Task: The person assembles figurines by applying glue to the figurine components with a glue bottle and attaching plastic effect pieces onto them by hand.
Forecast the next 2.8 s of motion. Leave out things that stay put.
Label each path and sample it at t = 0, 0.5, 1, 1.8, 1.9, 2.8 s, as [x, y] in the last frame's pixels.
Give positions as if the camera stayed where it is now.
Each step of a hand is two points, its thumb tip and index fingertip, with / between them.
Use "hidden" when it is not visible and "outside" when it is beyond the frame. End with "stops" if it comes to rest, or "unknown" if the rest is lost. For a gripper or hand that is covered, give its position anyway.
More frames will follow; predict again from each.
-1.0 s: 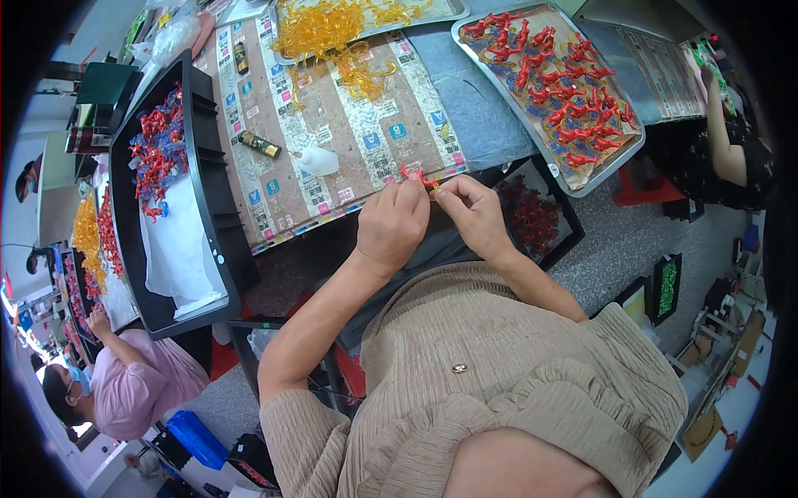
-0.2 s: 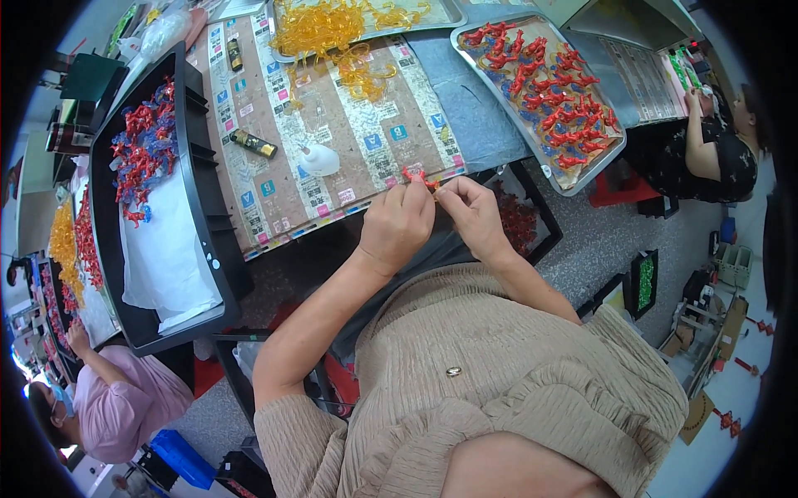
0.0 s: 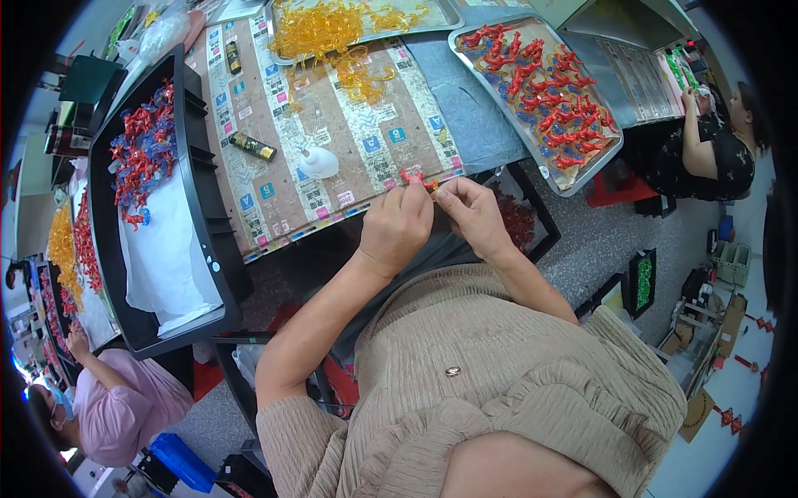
red figurine with yellow effect piece: [423, 183] [419, 183] [405, 213] [400, 228] [400, 228] [386, 223]
left hand: [420, 199]/[420, 193] [418, 205]/[417, 185] [417, 233]/[396, 211] [410, 240]/[392, 229] [409, 240]/[392, 230] [392, 236]/[388, 221]
right hand: [439, 192]/[439, 200] [435, 195]/[425, 188] [416, 235]/[401, 212] [412, 260]/[405, 228] [412, 259]/[405, 228] [410, 234]/[399, 224]

